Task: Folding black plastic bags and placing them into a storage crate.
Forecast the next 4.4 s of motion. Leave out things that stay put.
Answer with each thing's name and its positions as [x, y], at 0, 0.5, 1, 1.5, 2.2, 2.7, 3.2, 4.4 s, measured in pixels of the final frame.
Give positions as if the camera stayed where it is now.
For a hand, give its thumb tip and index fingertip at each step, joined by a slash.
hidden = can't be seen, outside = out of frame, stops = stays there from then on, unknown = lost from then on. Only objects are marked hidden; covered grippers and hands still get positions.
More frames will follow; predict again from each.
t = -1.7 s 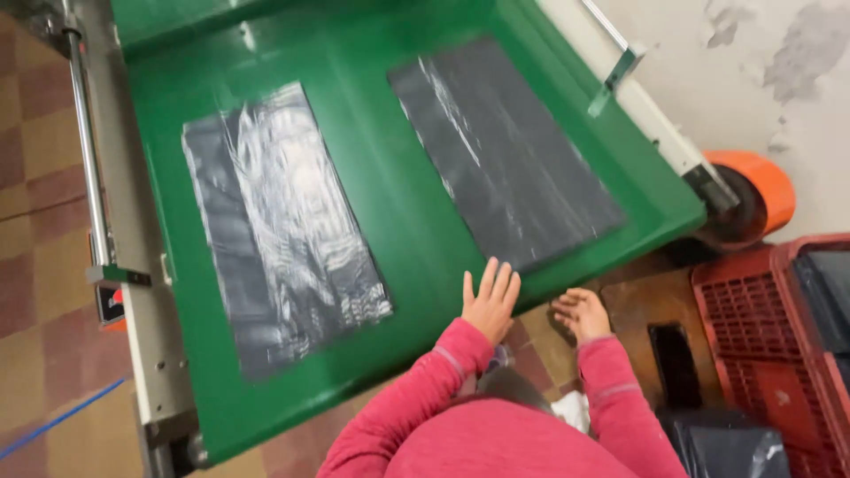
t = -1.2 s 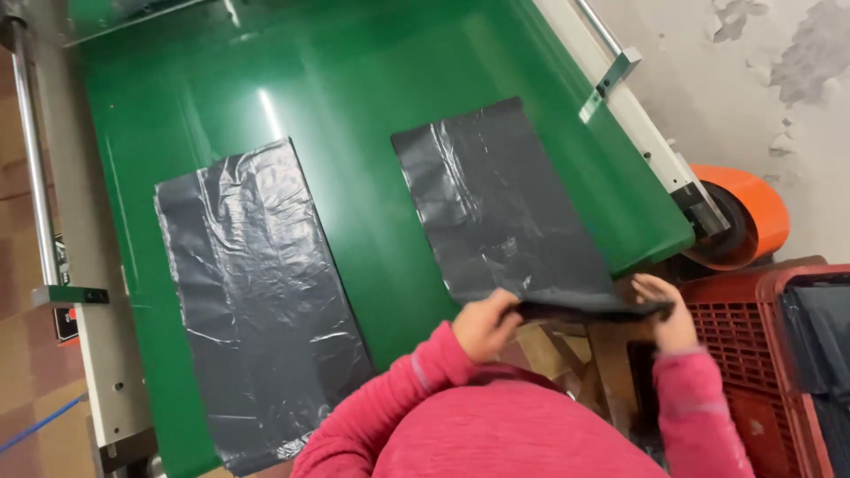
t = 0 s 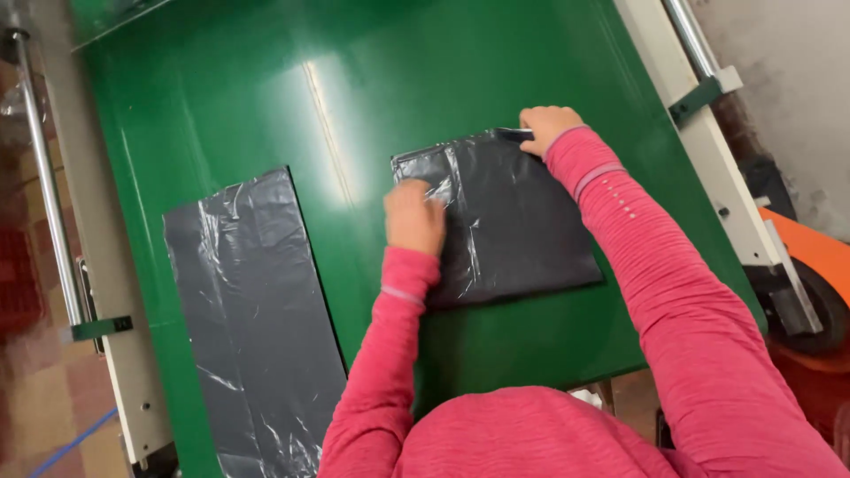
black plastic bag: [498, 219] [508, 244] [530, 243] [512, 269] [504, 332] stops
black plastic bag: [252, 325] [252, 325] [252, 325] [252, 325] [284, 314] [297, 341] [302, 350] [319, 334]
left hand: [439, 206]/[430, 189] [391, 227]/[439, 216] [476, 301]/[475, 284] [470, 246]/[479, 271] [393, 448]/[366, 425] outside outside [218, 336]/[243, 330]
right hand: [522, 151]/[529, 132] [580, 252]/[576, 249] [581, 255]/[576, 242] [536, 289]/[533, 294] [425, 438]/[405, 420] [373, 459]/[336, 457] outside [286, 300]/[280, 292]

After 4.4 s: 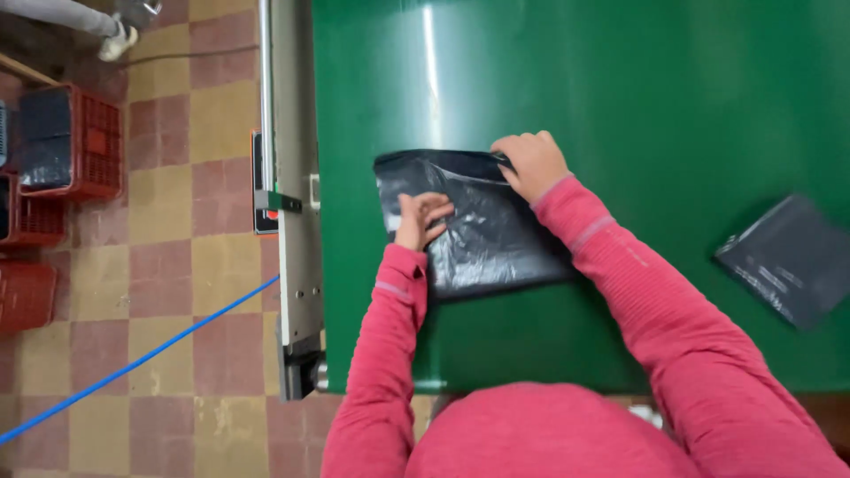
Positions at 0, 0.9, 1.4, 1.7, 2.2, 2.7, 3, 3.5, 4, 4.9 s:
black plastic bag: [478, 223] [550, 254] [553, 227] [744, 235] outside [834, 173] outside outside hidden hidden
black plastic bag: hidden hidden hidden hidden outside outside outside outside outside [734, 299]
left hand: [414, 194]/[430, 195] [514, 273]/[515, 274] [556, 226]/[534, 218] [758, 238]/[742, 225] outside outside/[821, 153] outside outside outside [715, 459]/[740, 454]
right hand: [502, 171]/[500, 160] [537, 309]/[525, 294] [565, 256]/[564, 252] [800, 265]/[840, 256] outside outside outside outside unknown

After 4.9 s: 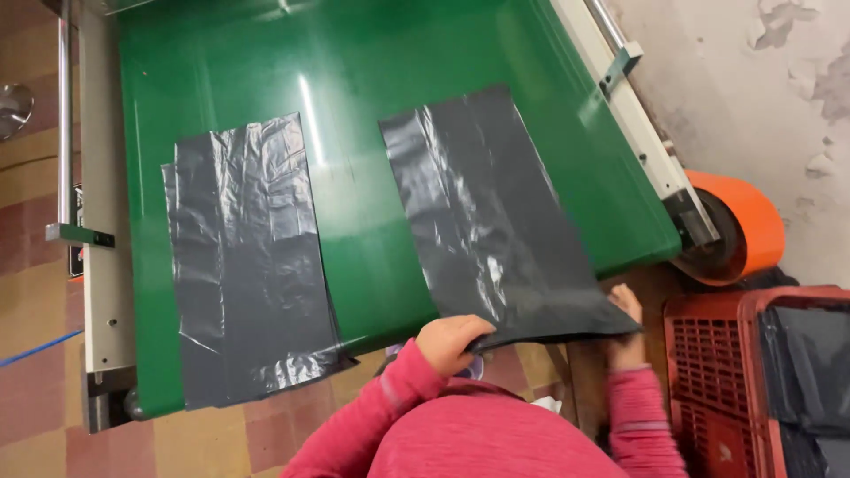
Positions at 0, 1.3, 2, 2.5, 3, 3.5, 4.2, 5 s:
black plastic bag: [494, 219] [514, 139] [511, 190] [536, 211] [540, 192] [518, 199] [481, 220] [389, 310]
left hand: [476, 338]/[489, 325] [536, 189]/[534, 143] [409, 180]/[434, 179] [517, 190]/[517, 180] [495, 199]/[491, 174] [448, 257]/[453, 240] [446, 211]/[435, 211] [188, 421]/[187, 418]
right hand: [605, 301]/[602, 287] [555, 111]/[570, 81] [581, 228]/[574, 215] [558, 181]/[559, 172] [520, 190]/[529, 157] [498, 255]/[507, 216] [511, 246]/[504, 233] [345, 363]/[336, 362]

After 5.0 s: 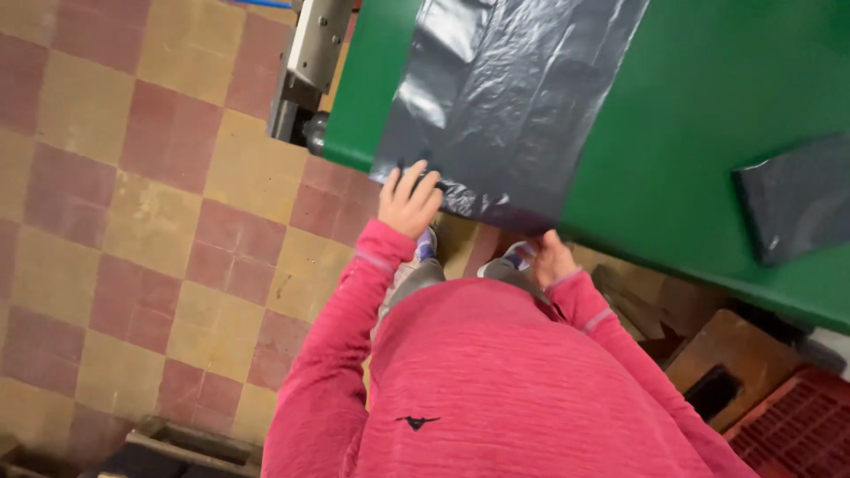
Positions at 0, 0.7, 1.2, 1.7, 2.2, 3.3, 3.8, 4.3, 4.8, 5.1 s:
black plastic bag: [511, 93] [506, 93] [492, 86] [507, 76] [511, 97] [682, 172] outside outside outside outside
left hand: [432, 196]/[434, 192] [408, 209]/[414, 195] outside outside [427, 66]/[427, 51] [667, 142]/[665, 134] [845, 189]/[822, 160] outside [771, 402]/[795, 399] [689, 311]/[728, 290]
right hand: [549, 231]/[529, 225] [557, 240]/[580, 214] [624, 6]/[584, 32] [557, 15]/outside [566, 131]/[564, 113] [677, 190]/[692, 194] outside [832, 406]/outside outside outside

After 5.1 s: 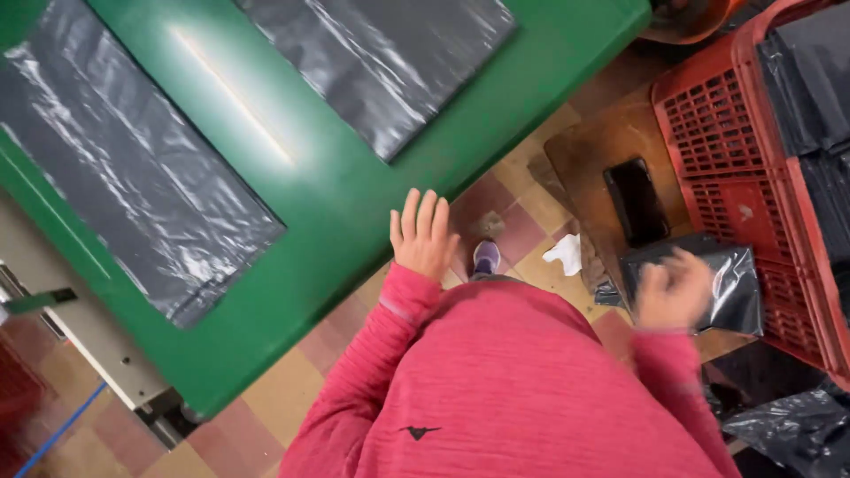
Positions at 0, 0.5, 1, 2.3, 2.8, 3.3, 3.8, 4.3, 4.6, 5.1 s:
black plastic bag: [379, 56] [398, 156] [389, 149] [363, 132] [379, 117] [371, 161] [398, 165] [331, 249] stops
black plastic bag: [133, 159] [133, 159] [133, 159] [133, 159] [133, 159] [133, 159] [133, 159] [153, 316] [166, 349] [129, 342]
left hand: [457, 237]/[448, 204] [404, 283]/[415, 262] [309, 134]/[298, 136] [275, 158]/[329, 135] [388, 142]/[366, 105] [384, 231]/[383, 225] [378, 157]/[369, 159] [283, 365]/[270, 355] [184, 446]/[177, 440] [169, 438]/[159, 425]
right hand: [655, 268]/[679, 258] [513, 226]/[507, 212] [458, 119]/[470, 112] [435, 91]/[424, 88] [357, 133]/[342, 100] [404, 224]/[378, 193] [449, 171]/[442, 164] [407, 314]/[404, 304] [318, 343]/[315, 345] [262, 358]/[262, 329]

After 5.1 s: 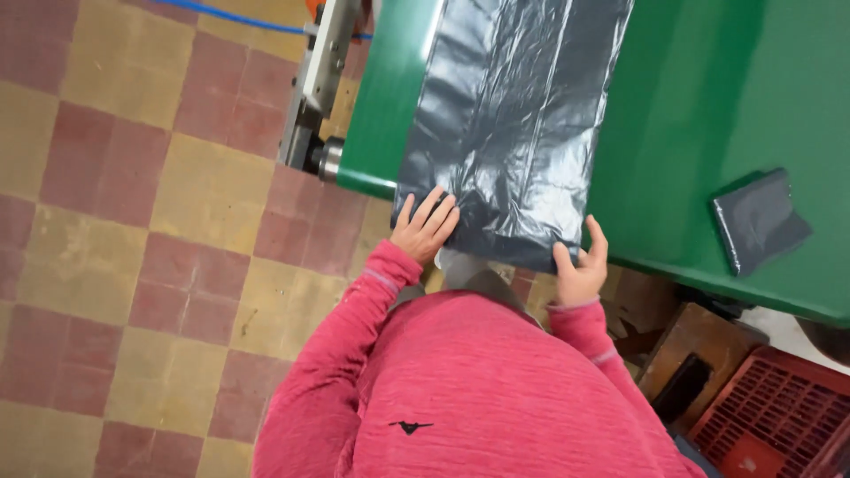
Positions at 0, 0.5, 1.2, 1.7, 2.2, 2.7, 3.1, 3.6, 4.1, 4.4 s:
black plastic bag: [511, 126] [543, 112] [510, 140] [531, 149] [568, 191] [572, 189] [760, 248] [775, 236] [783, 278] outside
left hand: [446, 233]/[455, 216] [513, 51]/[513, 33] [534, 72]/[527, 62] [507, 138]/[490, 95] [581, 192]/[569, 193] [616, 166]/[597, 150] outside/[844, 223] outside outside outside
right hand: [561, 248]/[589, 226] [761, 104]/[672, 107] [600, 65]/[607, 50] [626, 175]/[628, 159] [572, 239]/[566, 213] [606, 220]/[605, 211] outside outside outside outside

